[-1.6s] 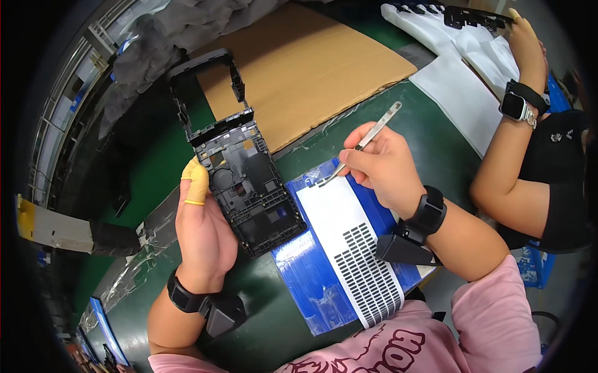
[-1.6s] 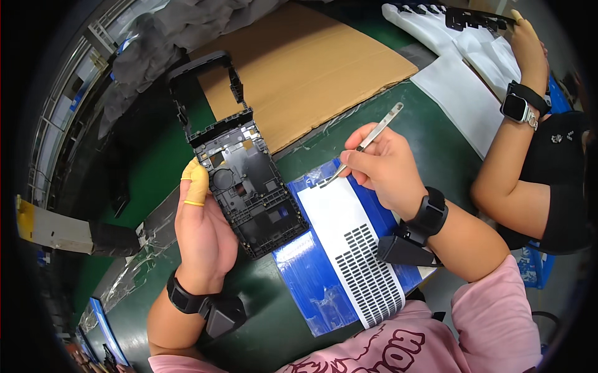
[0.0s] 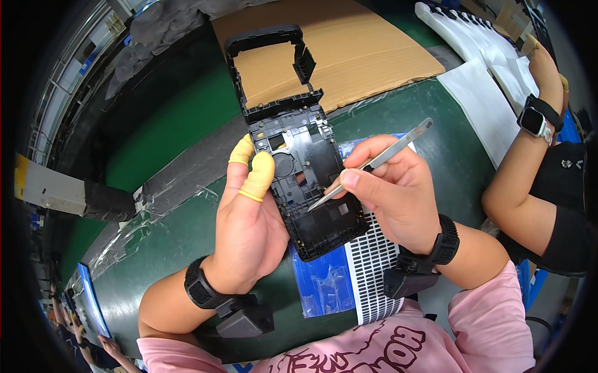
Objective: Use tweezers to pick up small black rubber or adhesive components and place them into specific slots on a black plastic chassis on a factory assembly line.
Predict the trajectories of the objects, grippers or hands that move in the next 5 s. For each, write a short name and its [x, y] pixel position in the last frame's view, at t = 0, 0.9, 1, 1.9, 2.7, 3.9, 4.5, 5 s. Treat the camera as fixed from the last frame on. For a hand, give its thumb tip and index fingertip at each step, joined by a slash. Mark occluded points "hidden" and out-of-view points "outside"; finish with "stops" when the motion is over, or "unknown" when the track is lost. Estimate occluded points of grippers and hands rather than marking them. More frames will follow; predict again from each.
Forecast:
metal tweezers: hidden [369, 164] [371, 163] [392, 127] [394, 131] [373, 158] [372, 157] [421, 114]
black plastic chassis: [294, 157] [293, 156] [295, 154] [250, 137] [273, 149] hidden [304, 158] [298, 157]
small black adhesive pad: hidden hidden hidden [339, 160] [337, 162] [307, 193] [306, 192] hidden
left hand: [261, 151]/[273, 127] [269, 158]/[269, 128] [295, 181]/[269, 128] [209, 131]/[224, 105] [237, 140]/[253, 117] unknown

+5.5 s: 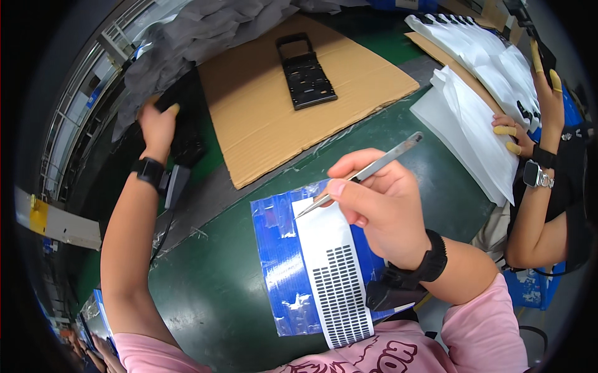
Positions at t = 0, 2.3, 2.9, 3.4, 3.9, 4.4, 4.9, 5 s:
metal tweezers: [360, 176] [326, 211] [326, 211] [378, 162] [375, 160] [375, 159] [374, 160] [365, 165]
black plastic chassis: [185, 131] [95, 260] stops
black plastic chassis: [305, 75] [260, 201] [259, 201] [248, 189] [240, 193] [244, 196] [247, 196] [253, 196]
small black adhesive pad: hidden hidden hidden [321, 194] [321, 194] [325, 193] [320, 195] [303, 202]
left hand: [170, 104]/[157, 96] [230, 199]/[265, 186] [237, 207]/[263, 185] [265, 247]/[244, 176] [237, 208]/[230, 173] [217, 194]/[235, 175] [210, 190]/[244, 173] [216, 192]/[248, 175]
right hand: [338, 187]/[337, 174] [314, 222]/[308, 202] [312, 221]/[307, 202] [361, 167]/[360, 152] [356, 167]/[359, 156] [357, 166]/[359, 155] [357, 165]/[359, 154] [349, 172]/[350, 160]

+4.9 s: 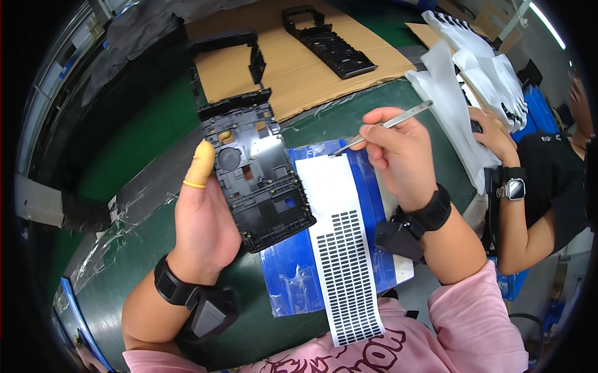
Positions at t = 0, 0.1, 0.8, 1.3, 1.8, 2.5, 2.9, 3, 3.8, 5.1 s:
metal tweezers: [383, 127] [380, 129] [331, 152] [334, 151] [331, 152] [392, 111] [391, 147] [393, 141] [340, 124] [356, 125]
black plastic chassis: [248, 152] [254, 153] [277, 160] [278, 157] [277, 158] [255, 150] [156, 98] stops
black plastic chassis: [331, 47] [331, 47] [331, 47] [331, 47] [331, 47] [331, 47] [331, 47] [331, 47] [234, 70] [235, 160]
small black adhesive pad: [332, 155] [320, 159] [260, 190] [263, 189] [262, 189] hidden hidden hidden hidden hidden
left hand: [205, 141]/[244, 126] [211, 145]/[248, 129] [228, 156]/[264, 138] [231, 156]/[263, 135] [228, 156]/[263, 137] [246, 170]/[243, 132] [139, 63]/[119, 57] [211, 33]/[194, 28] [200, 66]/[210, 57] [203, 167]/[218, 142]
right hand: [366, 130]/[368, 120] [364, 134]/[364, 122] [312, 161]/[310, 143] [315, 158]/[313, 142] [312, 160]/[310, 143] [382, 107]/[376, 100] [357, 158]/[360, 140] [362, 152]/[364, 135] [324, 131]/[324, 127] [342, 134]/[338, 121]

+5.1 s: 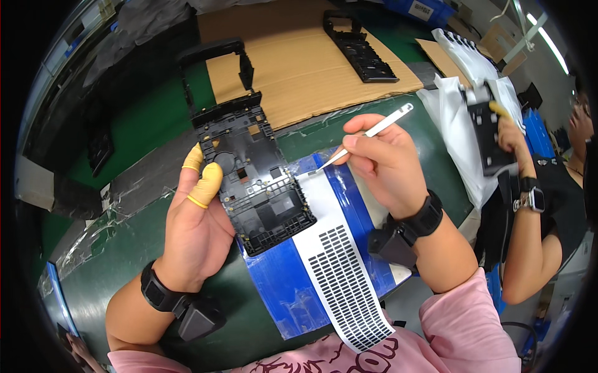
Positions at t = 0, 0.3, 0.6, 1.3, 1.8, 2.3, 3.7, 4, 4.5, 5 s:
metal tweezers: [365, 136] [343, 172] [338, 178] [337, 178] [334, 178] [345, 168] [350, 179] [309, 181] [306, 182] [305, 185]
black plastic chassis: [246, 160] [248, 172] [247, 176] [242, 178] [239, 180] [240, 175] [211, 207] [174, 226] [190, 215] [190, 213]
small black adhesive pad: [313, 173] [280, 214] [276, 218] [276, 219] [274, 220] hidden hidden hidden hidden hidden
small black adhesive pad: hidden hidden hidden hidden hidden hidden [255, 217] [241, 212] stops
left hand: [208, 164]/[224, 139] [235, 170]/[248, 139] [236, 175]/[247, 143] unknown
right hand: [350, 143]/[348, 130] [328, 178]/[325, 158] [324, 184]/[321, 163] [321, 183]/[315, 164] [318, 184]/[313, 164] [338, 171]/[333, 156] [333, 183]/[333, 155] [290, 182]/[291, 160] [289, 181]/[289, 160] [289, 184]/[286, 162]

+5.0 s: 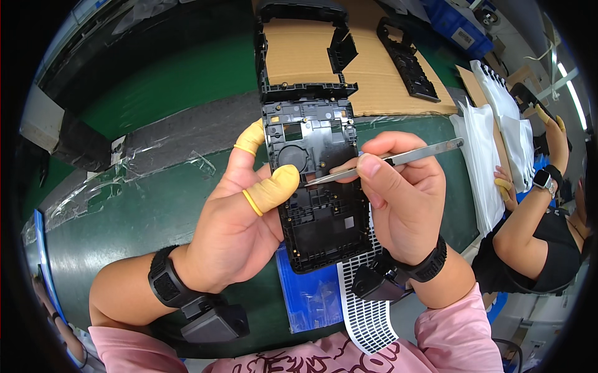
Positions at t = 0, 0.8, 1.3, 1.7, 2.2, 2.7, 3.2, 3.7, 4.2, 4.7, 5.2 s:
metal tweezers: [385, 163] [409, 141] [407, 140] [413, 138] [504, 120] [452, 255] [467, 226] [476, 156] [469, 165] [547, 307] hidden
black plastic chassis: [313, 148] [304, 146] [56, 126] stops
right hand: [371, 159]/[368, 139] [406, 135]/[400, 122] [397, 134]/[394, 122] [401, 131]/[396, 120] [522, 120]/[514, 112] [455, 250]/[454, 247] [467, 220]/[465, 219] [475, 151]/[472, 150] [461, 162]/[461, 159] [530, 315]/[500, 322] unknown

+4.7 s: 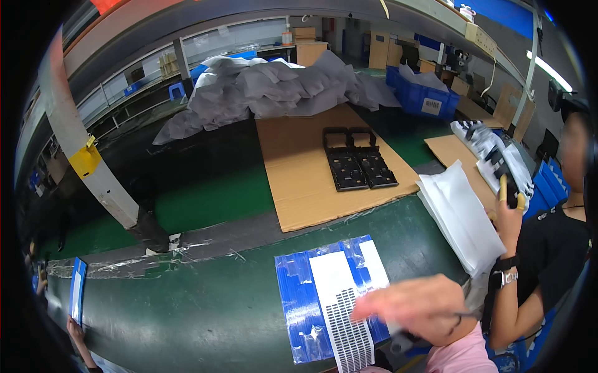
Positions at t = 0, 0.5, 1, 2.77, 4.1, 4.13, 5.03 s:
metal tweezers: [448, 315] [431, 331] [403, 353] [476, 320] [411, 277] [405, 279] [398, 271]
black plastic chassis: [345, 164] [345, 164] [345, 164] [345, 164] [302, 302] [301, 302] [290, 294]

